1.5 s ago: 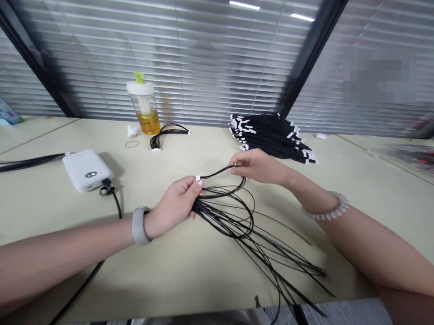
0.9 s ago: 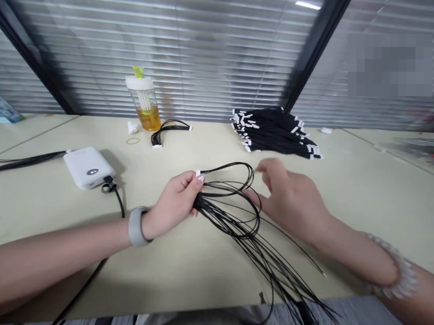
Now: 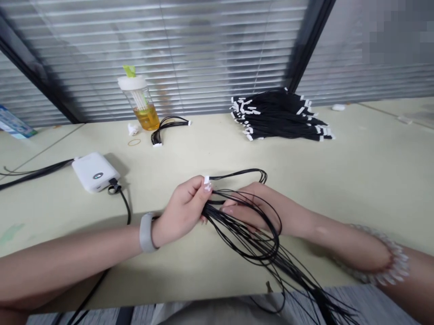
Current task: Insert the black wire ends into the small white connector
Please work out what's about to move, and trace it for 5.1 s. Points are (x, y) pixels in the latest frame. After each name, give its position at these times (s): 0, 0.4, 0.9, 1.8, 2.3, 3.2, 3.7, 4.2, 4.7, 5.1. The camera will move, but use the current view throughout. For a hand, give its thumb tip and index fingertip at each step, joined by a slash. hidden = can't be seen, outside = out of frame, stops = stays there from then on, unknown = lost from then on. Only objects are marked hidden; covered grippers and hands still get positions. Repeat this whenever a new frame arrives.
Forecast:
small white connector: (207, 180) (210, 183) (211, 184) (216, 184) (206, 174) (212, 182) (215, 185) stops
left hand: (214, 183)/(207, 200) (217, 186)/(210, 203) (217, 188)/(209, 206) (220, 187)/(213, 204) (212, 175)/(208, 192) (213, 179)/(215, 195) (218, 183)/(217, 203) (220, 183)/(217, 205) (218, 179)/(214, 202) (216, 179)/(214, 201)
right hand: (223, 214)/(246, 223) (221, 215)/(238, 226) (219, 212)/(228, 225) (230, 216)/(221, 219) (269, 168)/(271, 177) (238, 187)/(239, 194) (235, 190)/(240, 197) (233, 193)/(239, 200) (233, 191)/(237, 196) (234, 188)/(230, 187)

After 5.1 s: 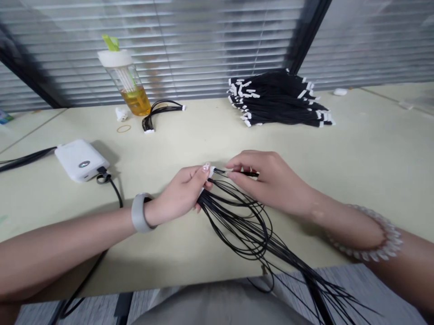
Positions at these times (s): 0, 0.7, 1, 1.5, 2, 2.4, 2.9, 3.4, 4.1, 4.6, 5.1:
right hand: (232, 175)/(226, 173) (228, 174)/(229, 177) (229, 171)/(231, 177) (227, 174)/(231, 180) (222, 177)/(227, 180) (219, 182)/(224, 182) (224, 176)/(230, 179) (226, 174)/(233, 182) stops

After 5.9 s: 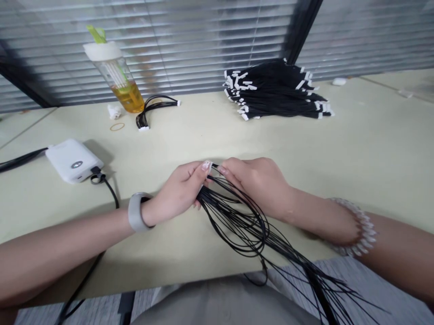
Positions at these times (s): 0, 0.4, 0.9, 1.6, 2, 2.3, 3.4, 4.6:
bundle of black wires: (236, 215) (236, 214) (235, 212) (236, 212) (237, 214) (236, 216) (231, 210) (232, 203)
small white connector: (210, 167) (209, 167) (208, 166) (208, 166) (209, 168) (209, 169) (202, 162) (200, 159)
left hand: (214, 163)/(213, 182) (214, 164)/(212, 185) (213, 162)/(210, 183) (213, 162)/(212, 184) (214, 164)/(213, 184) (215, 164)/(213, 185) (206, 157)/(205, 178) (203, 157)/(206, 173)
right hand: (223, 171)/(227, 177) (223, 170)/(228, 176) (227, 168)/(229, 177) (225, 168)/(227, 176) (223, 168)/(227, 178) (227, 177)/(227, 179) (232, 161)/(236, 165) (246, 169)/(266, 184)

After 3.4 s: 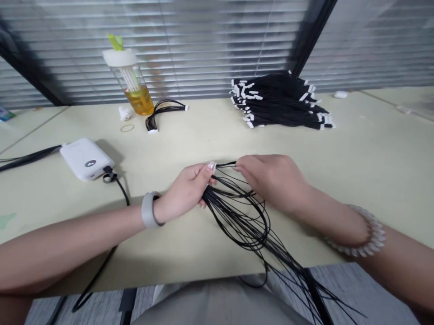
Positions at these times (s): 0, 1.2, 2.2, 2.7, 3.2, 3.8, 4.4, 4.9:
bundle of black wires: (239, 213) (241, 206) (241, 207) (241, 204) (242, 209) (245, 213) (245, 214) (245, 217)
small white connector: (214, 167) (211, 165) (211, 165) (211, 164) (215, 168) (220, 171) stops
left hand: (218, 163)/(215, 182) (216, 162)/(216, 177) (214, 161)/(215, 177) (213, 161)/(214, 177) (217, 167)/(217, 183) (222, 171)/(215, 190) (223, 171)/(217, 190) (227, 176)/(221, 192)
right hand: (241, 167)/(243, 171) (254, 176)/(273, 190) (240, 205)/(250, 217) (272, 159)/(269, 165) (248, 171)/(242, 158) (236, 176)/(245, 191) (239, 180)/(246, 190) (236, 179)/(241, 188)

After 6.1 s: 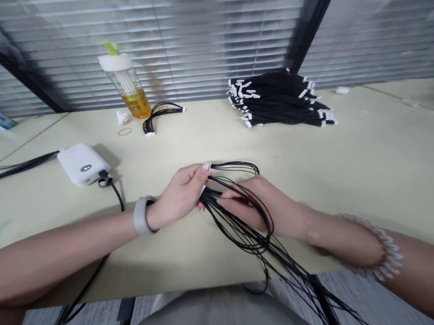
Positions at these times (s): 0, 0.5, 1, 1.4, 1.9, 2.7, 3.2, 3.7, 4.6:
small white connector: (209, 167) (209, 168) (207, 169) (207, 169) (208, 169) (210, 170) (209, 170) (209, 172) (214, 174)
left hand: (212, 165)/(210, 186) (212, 166)/(211, 188) (210, 165)/(210, 184) (210, 167)/(210, 186) (212, 165)/(212, 184) (212, 166)/(212, 184) (212, 166)/(211, 187) (213, 167)/(208, 190) (218, 172)/(210, 195)
right hand: (225, 201)/(239, 216) (231, 202)/(239, 213) (296, 121)/(287, 111) (237, 176)/(240, 186) (242, 174)/(243, 185) (241, 173)/(242, 180) (239, 178)/(242, 184) (247, 182)/(246, 190) (235, 186)/(240, 191)

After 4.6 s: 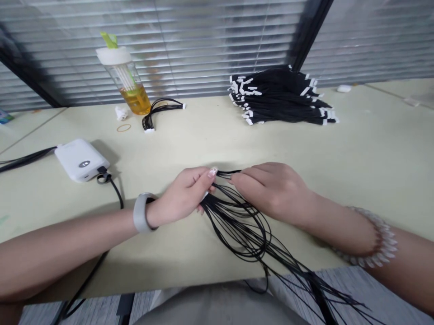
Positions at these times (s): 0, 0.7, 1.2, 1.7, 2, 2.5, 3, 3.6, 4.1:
bundle of black wires: (239, 218) (237, 207) (237, 207) (238, 207) (239, 210) (237, 207) (242, 215) (243, 217) (240, 212)
small white connector: (215, 172) (206, 162) (206, 162) (206, 161) (209, 164) (207, 165) (213, 170) (216, 171) (211, 168)
left hand: (220, 170)/(211, 192) (210, 158)/(207, 180) (211, 158)/(207, 180) (211, 159)/(208, 178) (212, 162)/(210, 183) (211, 160)/(209, 180) (215, 172)/(217, 183) (218, 174)/(214, 189) (216, 167)/(211, 187)
right hand: (237, 184)/(241, 189) (239, 183)/(246, 162) (234, 204)/(263, 214) (226, 199)/(231, 212) (235, 203)/(237, 210) (343, 104)/(327, 79) (239, 176)/(244, 189) (236, 178)/(246, 191) (236, 179)/(239, 177)

